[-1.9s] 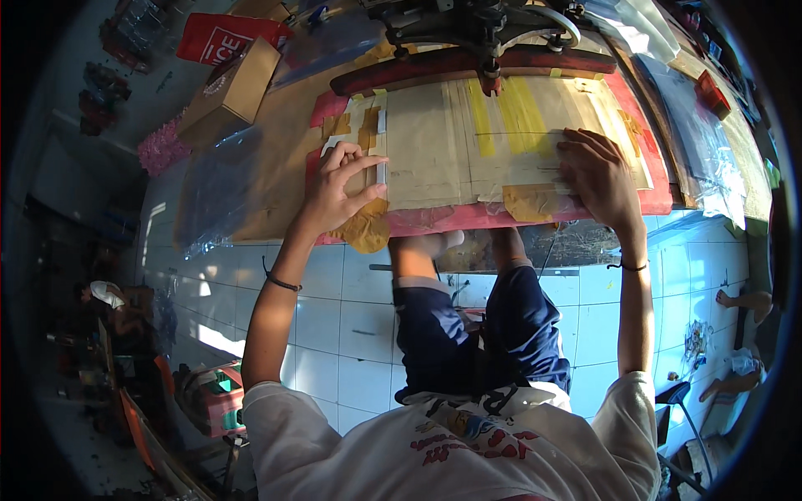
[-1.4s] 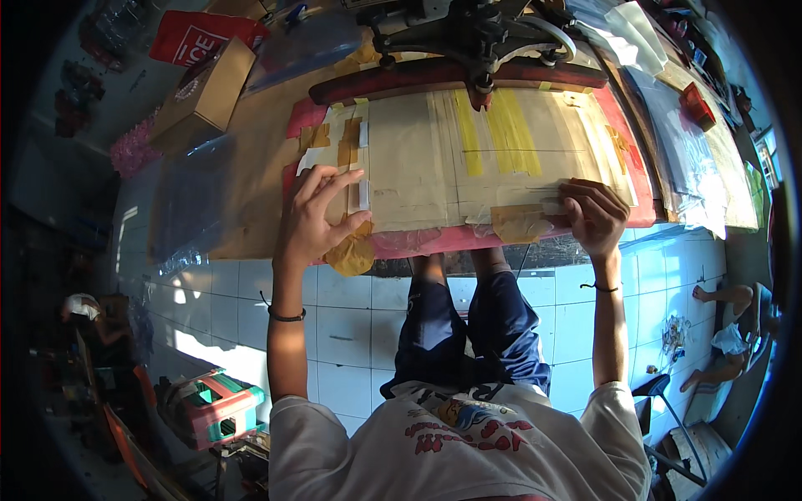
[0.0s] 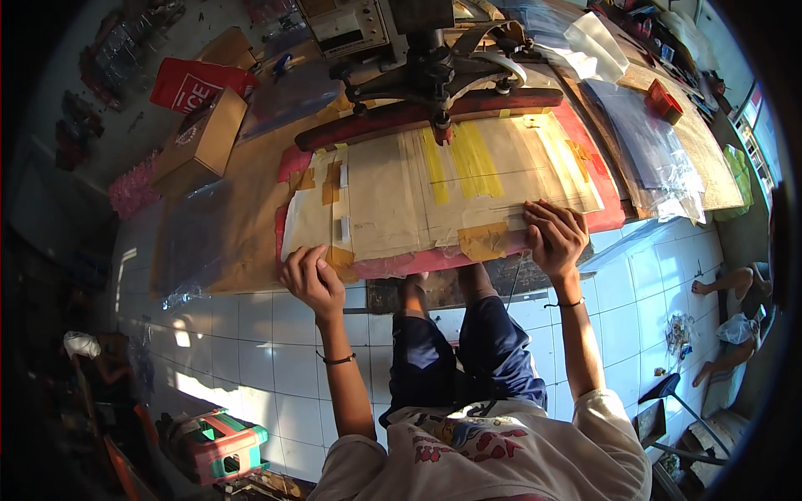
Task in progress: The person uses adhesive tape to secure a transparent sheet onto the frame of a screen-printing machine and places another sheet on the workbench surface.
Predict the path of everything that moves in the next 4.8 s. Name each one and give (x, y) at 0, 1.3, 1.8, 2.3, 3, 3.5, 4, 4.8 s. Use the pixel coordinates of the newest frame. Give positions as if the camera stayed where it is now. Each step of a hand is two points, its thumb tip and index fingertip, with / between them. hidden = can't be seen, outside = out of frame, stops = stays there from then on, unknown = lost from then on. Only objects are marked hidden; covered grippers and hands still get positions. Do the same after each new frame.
transparent plastic sheet: (439, 219) (439, 218) (468, 213) (471, 231) (471, 234) (472, 239) (485, 263) (478, 233)
left hand: (320, 257)/(323, 245) (319, 257)/(321, 248) (415, 246)/(408, 226) (419, 245)/(410, 223) (425, 245)/(413, 222) (418, 245)/(409, 222) (430, 295)/(427, 273) (442, 262)/(435, 241)
right hand: (534, 221)/(531, 216) (529, 224)/(529, 217) (535, 206)/(536, 203) (534, 205)/(535, 201) (481, 189)/(484, 155) (508, 219)/(510, 178) (550, 249)/(550, 236) (514, 135)/(519, 121)

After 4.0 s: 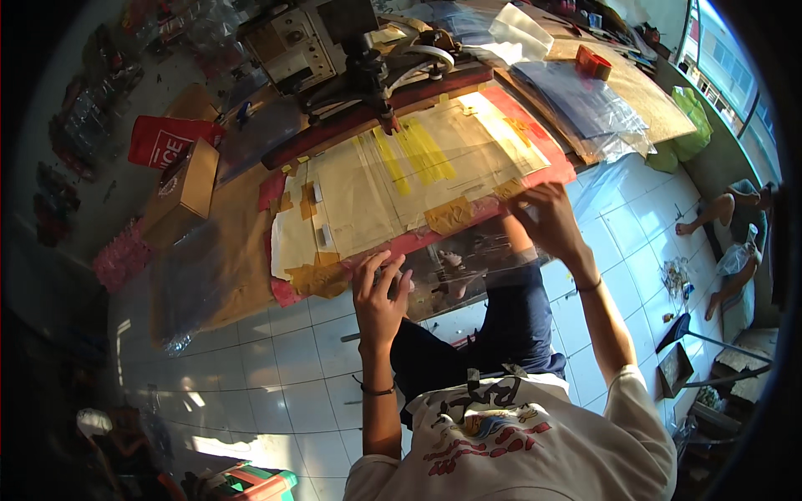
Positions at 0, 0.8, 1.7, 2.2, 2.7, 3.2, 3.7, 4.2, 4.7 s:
transparent plastic sheet: (457, 238) (447, 217) (453, 215) (449, 228) (470, 232) (465, 205) (463, 202) (474, 192) (474, 177)
left hand: (416, 280)/(408, 258) (419, 246)/(408, 228) (428, 238)/(416, 219) (408, 208)/(397, 189) (494, 183)/(482, 151) (478, 180)/(468, 150) (467, 162)/(468, 154) (455, 164)/(464, 147) (452, 176)/(465, 154)
right hand: (513, 212)/(510, 202) (460, 128)/(462, 116) (471, 124)/(466, 118) (516, 185)/(523, 163) (535, 228)/(535, 216) (506, 154)/(501, 133) (499, 145)/(499, 142) (469, 131)/(467, 117) (472, 126)/(463, 115)

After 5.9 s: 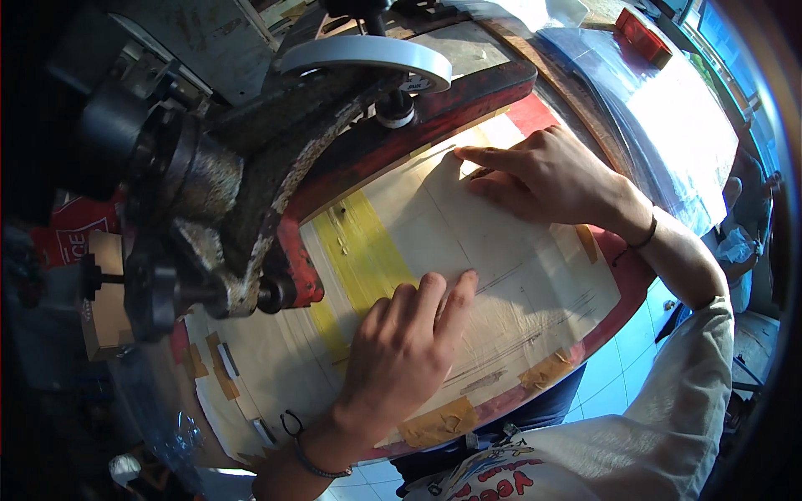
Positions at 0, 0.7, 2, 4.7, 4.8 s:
transparent plastic sheet: (482, 294) (459, 344) (468, 340) (461, 352) (462, 347)
left hand: (441, 318)/(465, 277) (443, 295)/(429, 283) (402, 335)/(399, 293) (384, 378)/(367, 374) (384, 371)/(367, 367)
right hand: (485, 189)/(469, 164) (537, 216)/(526, 206) (527, 244)/(513, 228) (542, 260)/(537, 244) (545, 252)/(541, 236)

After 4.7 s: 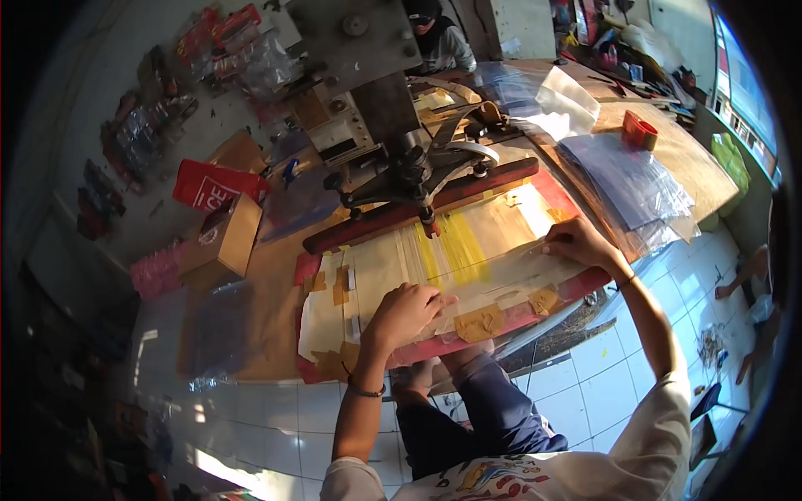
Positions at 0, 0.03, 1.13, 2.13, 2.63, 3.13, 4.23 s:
left hand: (450, 296)/(437, 306) (451, 294)/(438, 303) (155, 456)/(138, 441) (180, 432)/(165, 405) (165, 441)/(146, 401) (193, 494)/(162, 442) (444, 298)/(438, 300)
right hand: (544, 252)/(543, 249) (546, 250)/(547, 247) (550, 239)/(556, 237) (545, 239)/(549, 232) (546, 239)/(549, 233) (546, 237)/(548, 232) (557, 231)/(557, 230)

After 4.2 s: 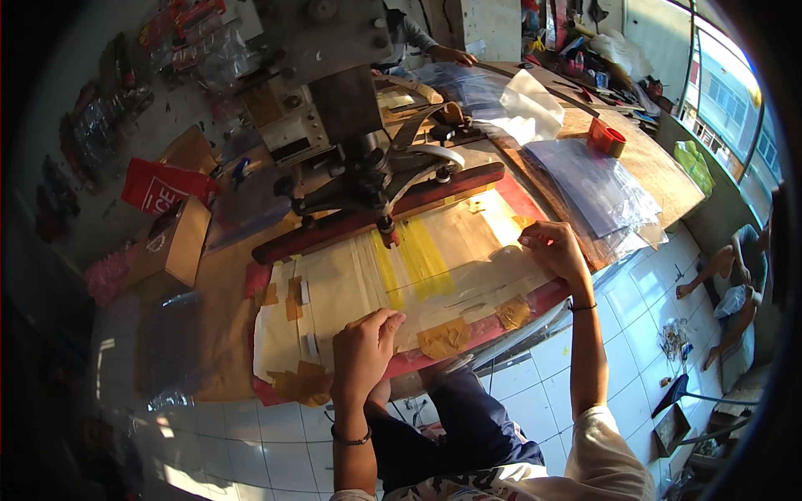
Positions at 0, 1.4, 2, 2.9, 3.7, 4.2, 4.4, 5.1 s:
transparent plastic sheet: (464, 307) (457, 324) (454, 422) (373, 402) (384, 399) stops
left hand: (404, 315)/(398, 316) (390, 337)/(385, 338) (457, 448)/(453, 445) (380, 396)/(389, 401) (395, 397)/(403, 401) (395, 392)/(404, 395) stops
right hand: (522, 240)/(522, 239) (544, 251)/(539, 259) (489, 433)/(488, 427) (378, 405)/(378, 396) (382, 393)/(382, 379) (378, 396)/(379, 381) (374, 401)/(374, 385) (383, 381)/(385, 361)

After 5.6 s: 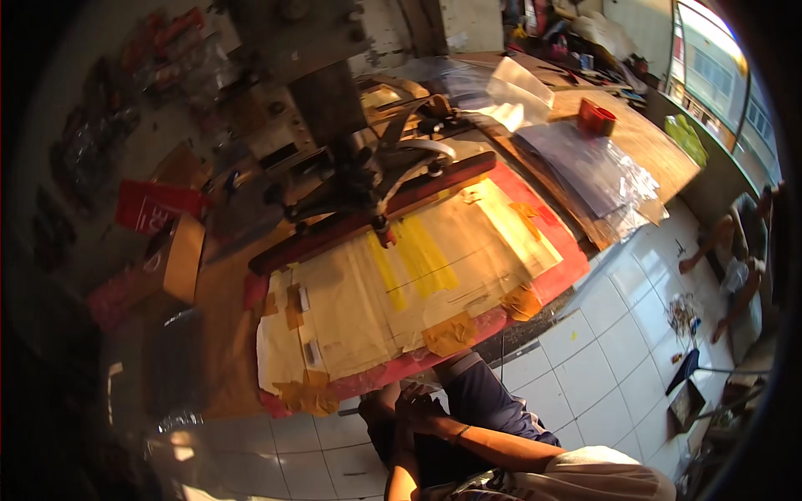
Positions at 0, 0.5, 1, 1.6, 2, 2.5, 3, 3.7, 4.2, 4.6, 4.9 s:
transparent plastic sheet: (414, 401) (422, 423) (413, 410) (419, 410) (416, 407) (403, 389) (396, 408) (309, 417) hidden hidden hidden
left hand: (404, 392)/(415, 388) (378, 422)/(388, 415) (363, 426)/(368, 420) (396, 412)/(395, 412) (385, 410)/(392, 407) unknown
right hand: (404, 370)/(405, 349) (411, 420)/(392, 417) (416, 407)/(401, 404) (409, 402)/(397, 398) (408, 397)/(399, 393) (402, 382)/(396, 379) (414, 419)/(410, 415) (351, 439)/(359, 431) (342, 418)/(342, 407) (317, 401)/(318, 390) (327, 445)/(327, 437)

